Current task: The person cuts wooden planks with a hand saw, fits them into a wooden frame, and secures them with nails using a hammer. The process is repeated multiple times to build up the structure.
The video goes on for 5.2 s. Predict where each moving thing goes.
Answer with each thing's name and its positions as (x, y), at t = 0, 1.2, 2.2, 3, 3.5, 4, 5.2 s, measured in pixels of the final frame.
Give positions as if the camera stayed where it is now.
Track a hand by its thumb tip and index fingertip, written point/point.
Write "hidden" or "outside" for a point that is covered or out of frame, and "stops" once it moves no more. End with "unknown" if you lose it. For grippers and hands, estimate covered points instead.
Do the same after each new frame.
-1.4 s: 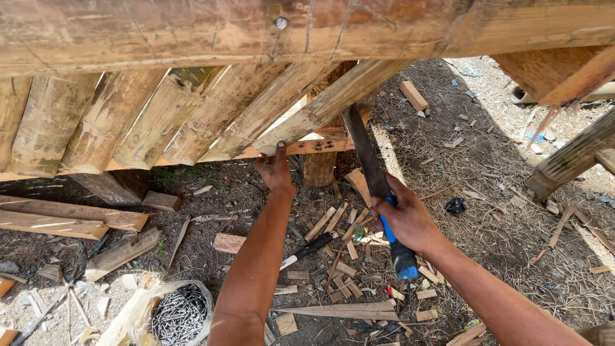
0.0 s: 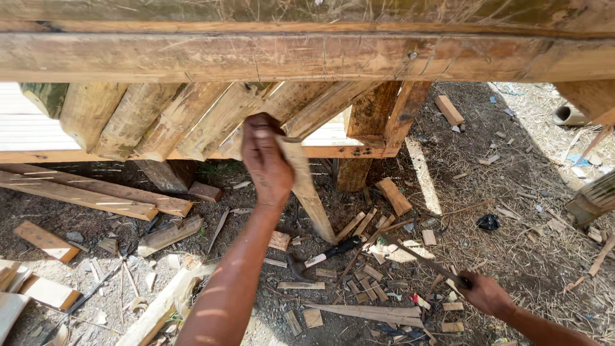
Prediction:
split bamboo slat: (303, 183) (421, 136) (358, 118) (341, 126) (341, 130) (343, 126) (321, 133)
machete with blue handle: (437, 267) (415, 161) (397, 129) (383, 139) (378, 145) (379, 145) (416, 141)
left hand: (259, 130)/(275, 127) (320, 185)/(314, 183) (309, 153)/(301, 158) (309, 152)/(302, 154) (307, 150)/(302, 153) (355, 137)/(357, 125) (356, 120)/(348, 124)
right hand: (450, 283)/(452, 286) (394, 155)/(391, 150) (356, 134)/(370, 119) (357, 142)/(374, 118) (354, 144)/(371, 121) (361, 146)/(371, 126) (409, 148)/(409, 146)

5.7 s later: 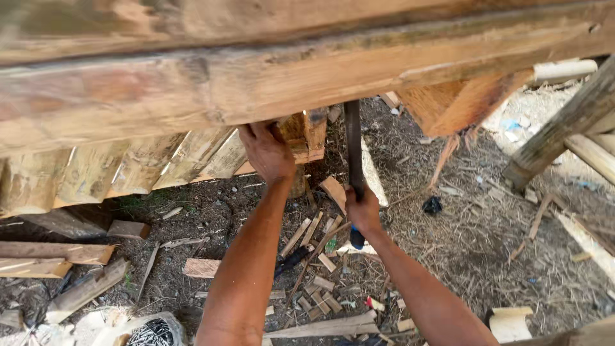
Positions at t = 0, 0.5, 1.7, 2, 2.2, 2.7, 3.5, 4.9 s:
split bamboo slat: (233, 154) (252, 155) outside outside outside outside outside outside
machete with blue handle: (355, 168) (335, 169) outside outside outside outside outside outside
left hand: (272, 126)/(264, 119) (290, 135)/(266, 115) outside outside outside outside outside outside
right hand: (348, 187)/(350, 188) (339, 207)/(340, 200) outside outside outside outside outside outside

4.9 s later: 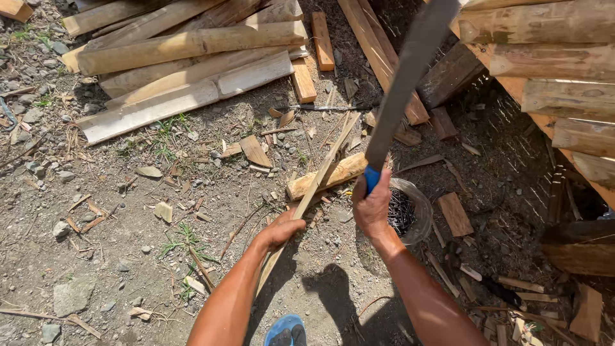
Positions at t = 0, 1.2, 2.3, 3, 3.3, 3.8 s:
split bamboo slat: (302, 207) (301, 225) (306, 224) (300, 236) (302, 232) (303, 239)
machete with blue handle: (399, 101) (342, 133) (335, 188) (331, 153) (317, 168) (449, 82)
left hand: (304, 234)/(304, 226) (314, 228)/(304, 224) (310, 239)/(298, 222) (314, 237)/(296, 221) stops
right hand: (360, 174)/(372, 169) (372, 183)/(378, 169) (341, 213)/(348, 214) (350, 201)/(357, 192) (335, 210)/(342, 196) (396, 168)/(406, 155)

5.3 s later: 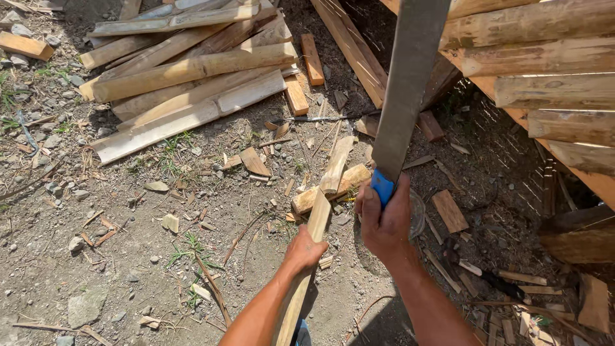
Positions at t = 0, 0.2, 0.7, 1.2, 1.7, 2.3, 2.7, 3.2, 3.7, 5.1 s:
split bamboo slat: (307, 250) (307, 251) (304, 258) (467, 211) outside outside outside outside (233, 203) (271, 195)
machete with blue handle: (401, 111) (330, 191) (338, 208) (363, 222) (363, 222) (363, 222) (363, 222) (363, 222) (329, 205) (318, 180)
left hand: (324, 244)/(306, 230) (323, 246)/(307, 230) (323, 254)/(306, 234) (485, 221)/(482, 179) (515, 278)/(521, 250) (488, 262)/(483, 245) (480, 253)/(480, 241) (537, 237)/(550, 204) (268, 202)/(265, 192) (300, 198)/(294, 188)
right hand: (368, 199)/(374, 193) (339, 232)/(347, 223) (343, 239)/(353, 233) (423, 245)/(420, 233) outside outside outside (544, 229)/(550, 221) (336, 244)/(347, 218) (335, 224)/(339, 219)

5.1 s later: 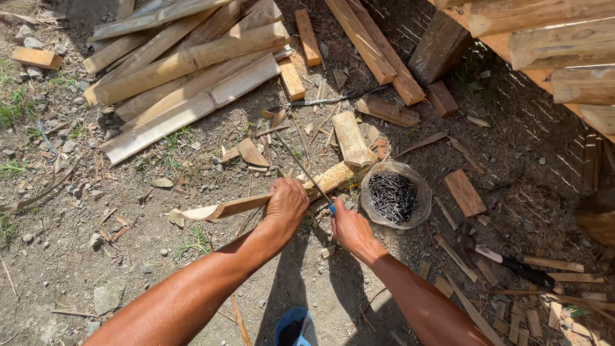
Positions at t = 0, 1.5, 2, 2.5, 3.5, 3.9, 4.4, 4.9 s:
split bamboo slat: (264, 199) (296, 242) (304, 251) (309, 249) (313, 253) (310, 229) (526, 174) (611, 212)
machete with blue handle: (309, 177) (340, 190) (315, 154) (320, 111) (306, 144) (338, 202) (319, 198) (319, 198)
left hand: (295, 198)/(287, 188) (310, 228)/(308, 216) (314, 224)/(314, 212) (314, 222)/(303, 208) (318, 221)/(311, 210) (313, 214)/(311, 197) (448, 187)/(443, 172) (403, 211)/(401, 210)
right hand: (337, 219)/(341, 212) (348, 230)/(353, 216) (334, 216)/(339, 196) (334, 200)/(342, 186) (328, 214)/(336, 201) (341, 225)/(349, 209) (497, 212)/(490, 205) (567, 234)/(561, 232)

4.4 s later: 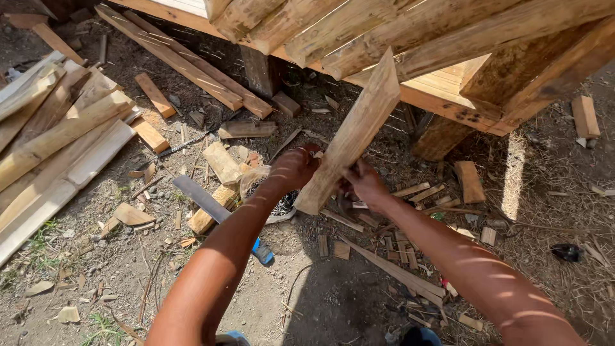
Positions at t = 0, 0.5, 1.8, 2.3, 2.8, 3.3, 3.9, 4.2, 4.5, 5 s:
split bamboo slat: (351, 135) (413, 141) (468, 117) (455, 118) (442, 120) (429, 121) (433, 117) (436, 116) (440, 115) (445, 113)
claw hammer with black grip: (365, 205) (365, 205) (365, 205) (365, 205) (365, 205) (382, 238) (514, 225) (599, 218) (579, 212) (546, 177)
left hand: (313, 166)/(306, 156) (298, 200)/(299, 200) (436, 127)/(431, 126) (516, 130)/(514, 126) (547, 125)/(541, 121) (553, 130)/(544, 126) (570, 143)/(563, 140) (571, 128)/(562, 125) (549, 123)/(537, 118) (541, 116)/(524, 113)
right hand: (345, 169)/(341, 167) (396, 167)/(395, 168) (520, 120)/(535, 116) (494, 133)/(485, 127) (413, 193)/(409, 185) (400, 256)/(389, 233) (499, 223)/(499, 226) (578, 204)/(593, 185) (552, 189)/(546, 174) (562, 177)/(549, 166)

